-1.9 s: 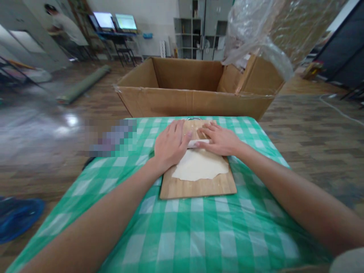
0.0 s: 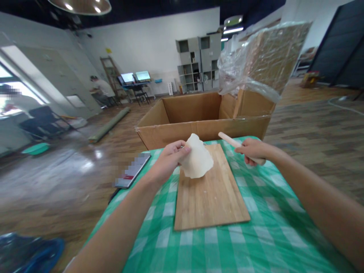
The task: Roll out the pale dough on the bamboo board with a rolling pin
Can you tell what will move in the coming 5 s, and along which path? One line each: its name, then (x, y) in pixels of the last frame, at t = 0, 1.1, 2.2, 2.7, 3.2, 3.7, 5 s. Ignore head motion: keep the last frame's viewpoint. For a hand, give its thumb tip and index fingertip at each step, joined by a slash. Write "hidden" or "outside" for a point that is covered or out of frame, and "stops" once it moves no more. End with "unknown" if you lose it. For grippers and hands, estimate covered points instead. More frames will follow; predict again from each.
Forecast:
pale dough sheet: (197, 159) (207, 154) (211, 183) (210, 185) stops
light wooden rolling pin: (241, 149) (222, 165) stops
left hand: (193, 147)/(192, 152) (214, 172)/(216, 168) (207, 160)/(206, 165) (205, 160)/(205, 161) (208, 163)/(207, 159) (211, 165)/(207, 157) (203, 159)/(203, 162)
right hand: (236, 152)/(243, 158) (208, 150)/(204, 160) (206, 157)/(209, 165) (207, 160)/(209, 161) (206, 160)/(208, 160) (206, 159)/(209, 161) (204, 162)/(207, 164)

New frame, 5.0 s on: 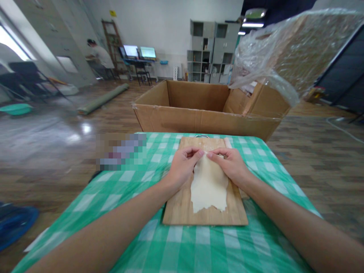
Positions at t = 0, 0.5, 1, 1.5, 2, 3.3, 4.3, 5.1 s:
pale dough sheet: (209, 184) (208, 180) (208, 180) (209, 185) (204, 181) (205, 183) (206, 186) (204, 178)
left hand: (206, 151)/(204, 155) (205, 151)/(205, 153) (209, 153)/(209, 154) (215, 164)/(211, 168) (212, 157)/(211, 157) (213, 158)/(211, 162) (215, 164)/(210, 165) (207, 153)/(205, 155)

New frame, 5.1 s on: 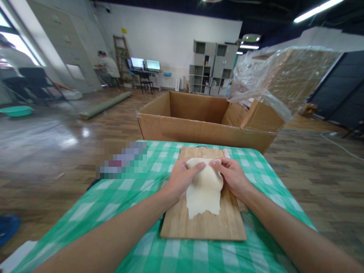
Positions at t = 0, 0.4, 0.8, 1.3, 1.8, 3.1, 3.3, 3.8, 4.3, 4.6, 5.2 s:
pale dough sheet: (204, 189) (202, 196) (204, 199) (202, 201) (203, 202) (206, 200) (205, 201) (204, 199) (203, 202) (203, 205) (205, 198)
left hand: (207, 164)/(205, 165) (210, 171)/(208, 170) (210, 169)/(206, 175) (207, 167)/(205, 174) (208, 174)/(203, 180) (209, 168)/(207, 178) (211, 175)/(208, 177) (208, 167)/(205, 171) (207, 164)/(204, 170) (211, 168)/(205, 175) (207, 162)/(203, 169)
right hand: (211, 162)/(211, 167) (209, 164)/(206, 175) (207, 166)/(209, 173) (204, 176)/(203, 178) (207, 166)/(210, 175) (210, 162)/(209, 172) (208, 164)/(209, 174) (206, 168)/(209, 173) (204, 171)/(209, 178) (207, 166)/(209, 177) (207, 165)/(207, 176)

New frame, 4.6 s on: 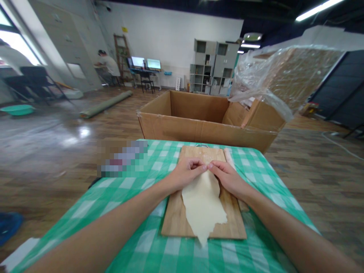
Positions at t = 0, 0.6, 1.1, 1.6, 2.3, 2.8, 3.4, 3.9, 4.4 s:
pale dough sheet: (203, 204) (206, 197) (206, 199) (206, 194) (205, 204) (206, 202) (205, 197) (210, 188) (210, 180)
left hand: (211, 167)/(206, 174) (207, 161)/(203, 169) (207, 165)/(202, 171) (206, 163)/(202, 169) (207, 164)/(202, 174) (204, 159)/(197, 172) (205, 161)/(201, 169) (208, 172)/(205, 174) (203, 158)/(203, 163)
right hand: (207, 165)/(209, 176) (208, 164)/(207, 175) (206, 166)/(209, 177) (207, 166)/(207, 175) (203, 174)/(209, 182) (204, 171)/(206, 181) (204, 171)/(203, 180) (207, 166)/(204, 170) (214, 157)/(212, 160)

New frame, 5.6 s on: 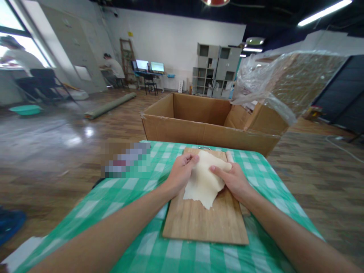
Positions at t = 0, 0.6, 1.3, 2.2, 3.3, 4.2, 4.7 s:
pale dough sheet: (205, 178) (202, 175) (202, 177) (202, 174) (195, 169) (213, 170) (213, 171)
left hand: (200, 156)/(200, 162) (193, 152)/(195, 159) (194, 152)/(196, 161) (197, 153)/(198, 159) (192, 149)/(191, 158) (204, 156)/(207, 164) (205, 157)/(205, 161)
right hand: (210, 168)/(211, 168) (214, 163)/(214, 173) (209, 171)/(206, 173) (208, 169)/(211, 185) (207, 173)/(207, 183) (220, 158)/(214, 162) (220, 158)/(215, 159)

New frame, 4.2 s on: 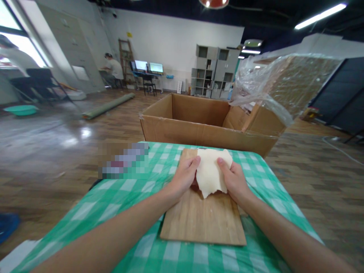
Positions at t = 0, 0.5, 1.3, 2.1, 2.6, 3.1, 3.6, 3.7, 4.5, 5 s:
pale dough sheet: (212, 171) (211, 173) (208, 180) (195, 188) (199, 194) (202, 205) (195, 198) (194, 201) (195, 202) (195, 191)
left hand: (202, 157)/(206, 165) (203, 159)/(204, 162) (196, 151)/(201, 160) (198, 167)/(196, 167) (202, 181)/(199, 182) (210, 181)/(201, 193) (207, 172)/(203, 179) (210, 175)/(205, 180) (207, 167)/(201, 175) (200, 159)/(195, 165)
right hand: (218, 160)/(213, 163) (219, 160)/(214, 161) (214, 162)/(207, 169) (203, 183)/(205, 185) (205, 176)/(204, 183) (204, 176)/(204, 176) (204, 186)/(204, 166) (203, 186)/(202, 168) (205, 173)/(205, 183) (209, 167)/(211, 172)

